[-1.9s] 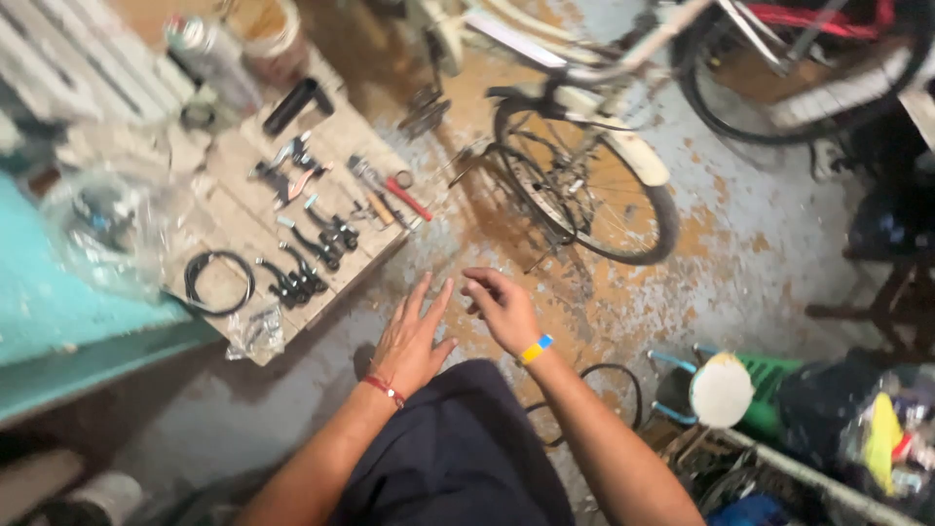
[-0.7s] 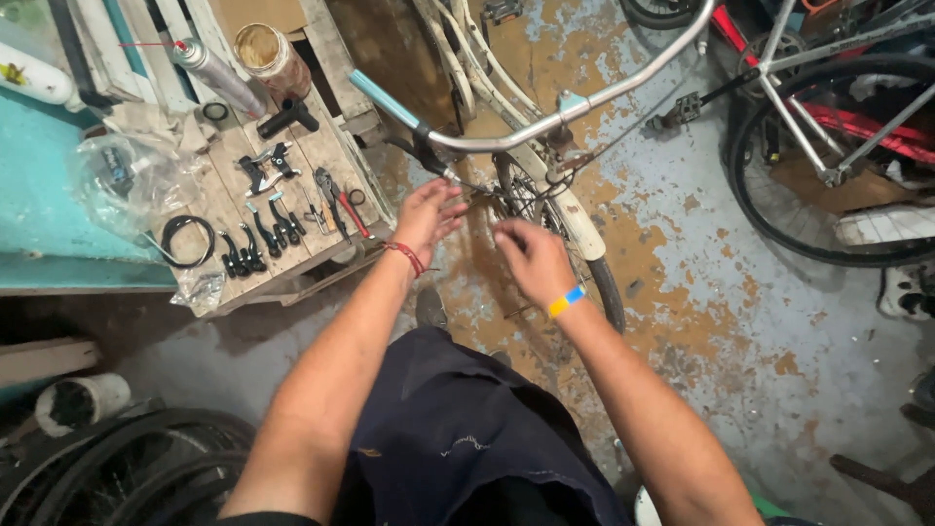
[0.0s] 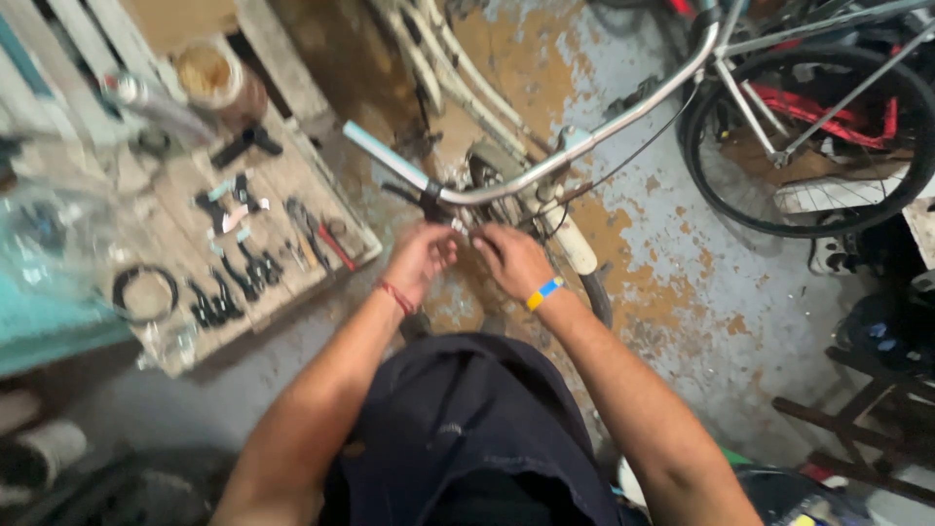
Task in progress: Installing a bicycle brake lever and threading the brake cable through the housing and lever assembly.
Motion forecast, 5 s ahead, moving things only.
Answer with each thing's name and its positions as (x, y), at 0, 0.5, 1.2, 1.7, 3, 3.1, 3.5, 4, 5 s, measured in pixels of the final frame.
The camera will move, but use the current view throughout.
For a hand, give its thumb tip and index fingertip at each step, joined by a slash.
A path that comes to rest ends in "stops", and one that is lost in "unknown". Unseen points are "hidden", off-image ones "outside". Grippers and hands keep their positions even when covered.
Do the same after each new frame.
black brake cable with housing: (504, 234) (510, 238) (515, 238) (514, 235) (528, 242) (529, 244) (523, 236) (542, 230) (523, 235)
left hand: (452, 228)/(448, 227) (448, 211)/(450, 228) (449, 211)/(452, 231) (454, 211)/(456, 231) (534, 231)/(542, 235) (534, 232)/(541, 238) (541, 219)/(549, 227) (554, 214)/(559, 229) (617, 232)/(615, 227)
right hand: (475, 239)/(475, 235) (472, 241)/(474, 241) (478, 245)/(484, 247) (471, 241)/(474, 237) (573, 222)/(563, 216) (568, 217)/(557, 214) (567, 207)/(559, 207) (572, 197)/(570, 195) (555, 168)/(553, 183)

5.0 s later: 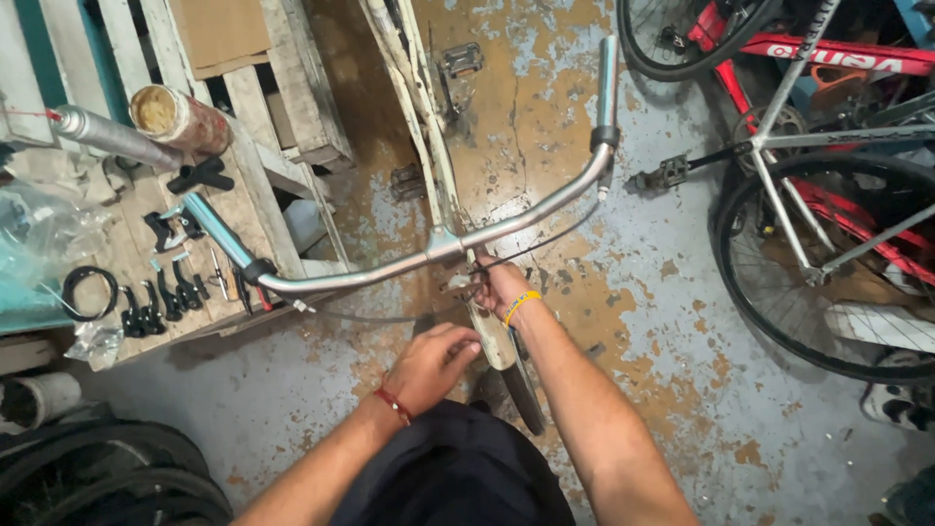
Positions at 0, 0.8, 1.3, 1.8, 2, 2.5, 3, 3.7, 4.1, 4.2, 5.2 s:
cream bicycle with chrome handlebar: (446, 245) (449, 244) (445, 247) (449, 247) (450, 243) (454, 237) (448, 229) (461, 204) stops
black brake cable with housing: (409, 319) (440, 344) (454, 370) (451, 379) (455, 375) (477, 386) (459, 414) (373, 362) stops
left hand: (478, 348)/(483, 340) (470, 240)/(441, 203) (469, 246)/(439, 210) (466, 247)/(439, 221) (465, 247)/(438, 222) (472, 245)/(443, 214) (470, 243)/(441, 217) (503, 327)/(492, 289) (571, 389)/(556, 365) (634, 385)/(620, 361) (724, 89)/(697, 64)
right hand: (477, 250)/(475, 265) (481, 257)/(474, 243) (495, 278)/(491, 303) (459, 248)/(456, 258) (459, 249)/(458, 260) (502, 274)/(512, 304) (497, 293)/(493, 315) (515, 329)/(512, 308) (620, 347)/(603, 338) (662, 344)/(641, 336) (691, 70)/(658, 68)

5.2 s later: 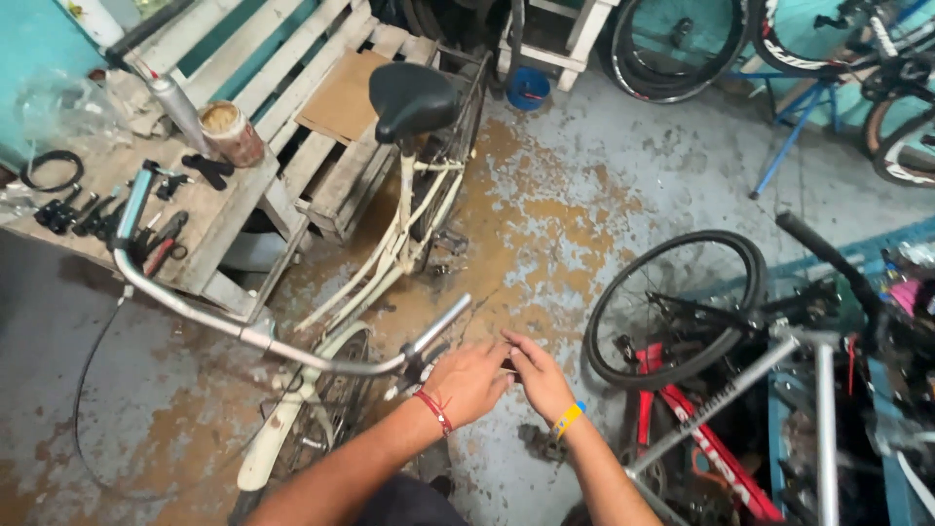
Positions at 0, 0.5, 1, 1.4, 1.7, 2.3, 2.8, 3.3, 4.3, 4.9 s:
small curved metal cable guide tube: hidden hidden hidden (438, 188) (436, 188) (499, 201) (474, 221) (468, 360) outside outside
left hand: (509, 378)/(507, 347) (491, 246)/(490, 235) (426, 196)/(439, 196) (431, 176)/(439, 181) (425, 174)/(437, 175) (425, 180)/(437, 181) (465, 233)/(472, 232) (467, 351)/(466, 347) outside outside
right hand: (513, 350)/(502, 333) (469, 219)/(462, 217) (453, 187)/(449, 192) (443, 186)/(448, 193) (433, 185)/(441, 194) (494, 196)/(505, 205) (475, 225)/(478, 231) (469, 353)/(463, 360) outside outside

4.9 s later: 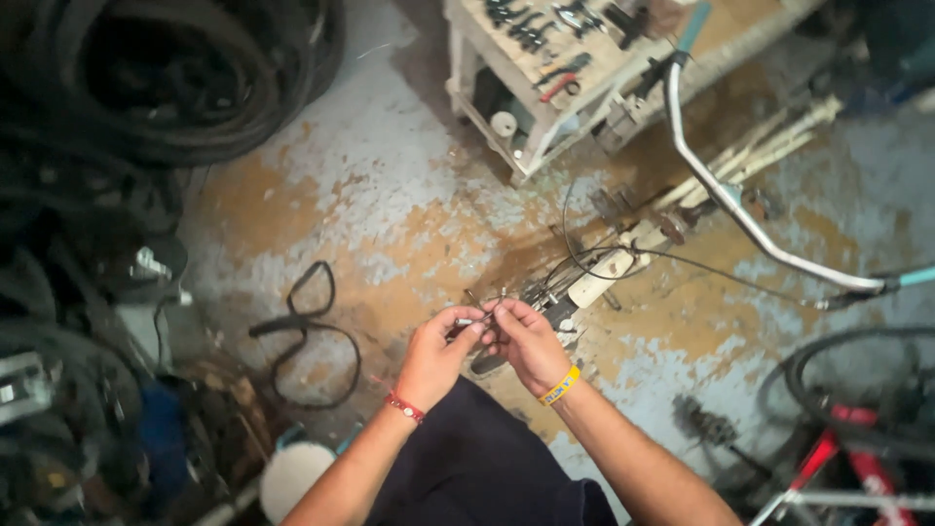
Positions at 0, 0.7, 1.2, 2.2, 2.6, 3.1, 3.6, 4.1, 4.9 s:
black brake cable with housing: (567, 234) (567, 234) (567, 234) (567, 234) (519, 195) (505, 252) (553, 159) (514, 276) (404, 291)
small curved metal cable guide tube: (476, 317) (511, 78) outside outside stops
left hand: (478, 327)/(482, 313) (511, 80)/(513, 79) outside (544, 144)/(540, 150) (626, 251)/(629, 257) (710, 233)/(693, 235) (720, 196)/(701, 231) (652, 250)/(647, 249) (408, 237)/(409, 235)
right hand: (497, 310)/(485, 308) (518, 86)/(516, 85) (528, 32)/(525, 42) (611, 113)/(606, 117) (638, 274)/(620, 274) (640, 261)/(628, 257) (657, 281)/(640, 282) (560, 267)/(532, 264) (541, 292)/(520, 298)

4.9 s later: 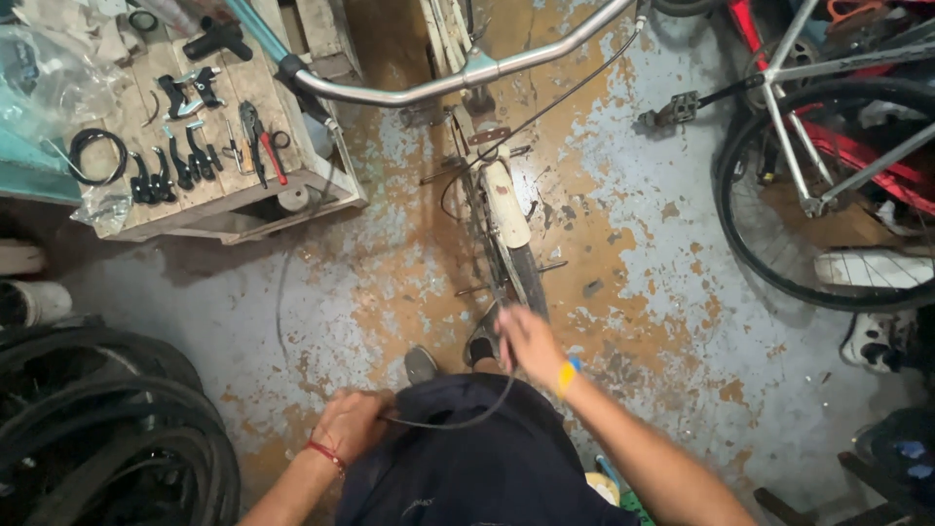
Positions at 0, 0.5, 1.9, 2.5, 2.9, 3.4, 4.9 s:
black brake lever: (299, 88) (299, 88) (299, 88) (299, 88) (299, 88) (307, 92) (273, 114)
black brake cable with housing: (446, 425) (429, 486) (569, 447) (512, 273) (479, 268) (371, 235) (293, 213)
left hand: (392, 415)/(390, 410) (350, 371)/(344, 354) (546, 497)/(562, 444) (495, 520)/(533, 489) (362, 350)/(373, 340) (329, 104)/(317, 98) (270, 138)/(242, 112)
right hand: (503, 310)/(501, 333) (509, 403)/(497, 405) (560, 266)/(537, 258) (393, 227)/(426, 199) (379, 156)/(371, 144) (339, 144)/(338, 131) (303, 147)/(310, 142)

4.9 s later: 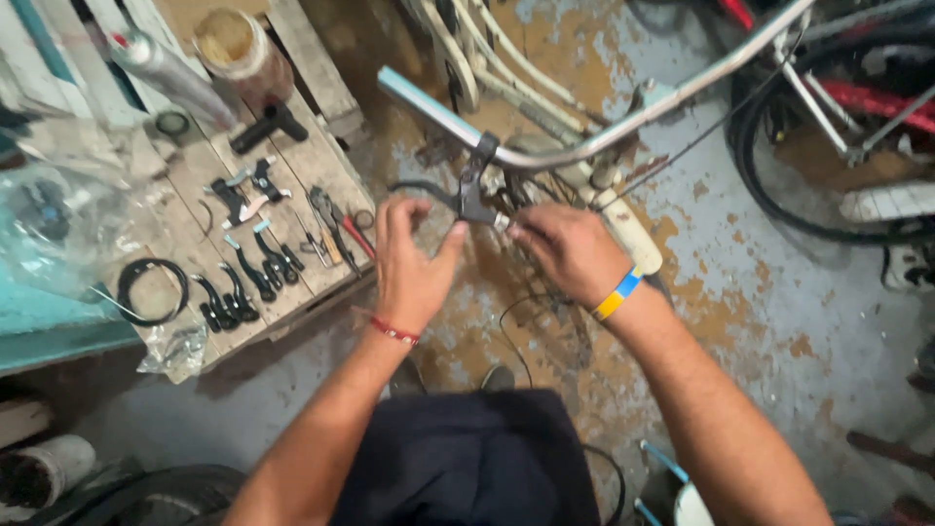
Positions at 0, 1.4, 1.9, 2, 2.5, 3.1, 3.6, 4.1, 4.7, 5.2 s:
black brake cable with housing: (511, 310) (521, 306) (525, 316) (526, 316) (537, 308) (543, 319) (535, 309) (528, 311) (519, 315) (530, 322)
left hand: (461, 229)/(425, 207) (490, 239)/(452, 174) (485, 209)/(455, 172) (480, 208)/(452, 183) (474, 208)/(459, 187) (470, 207)/(457, 190) (502, 226)/(498, 216) (502, 223)/(503, 213) (494, 207)/(491, 203) (461, 197)/(458, 189)
right hand: (513, 231)/(514, 224) (512, 203)/(500, 221) (499, 202)/(496, 221) (500, 195)/(498, 216) (504, 207)/(509, 202) (516, 205)/(513, 192) (521, 210)/(518, 195) (515, 208)/(520, 206) (516, 211)/(509, 213) (518, 220)/(521, 212)

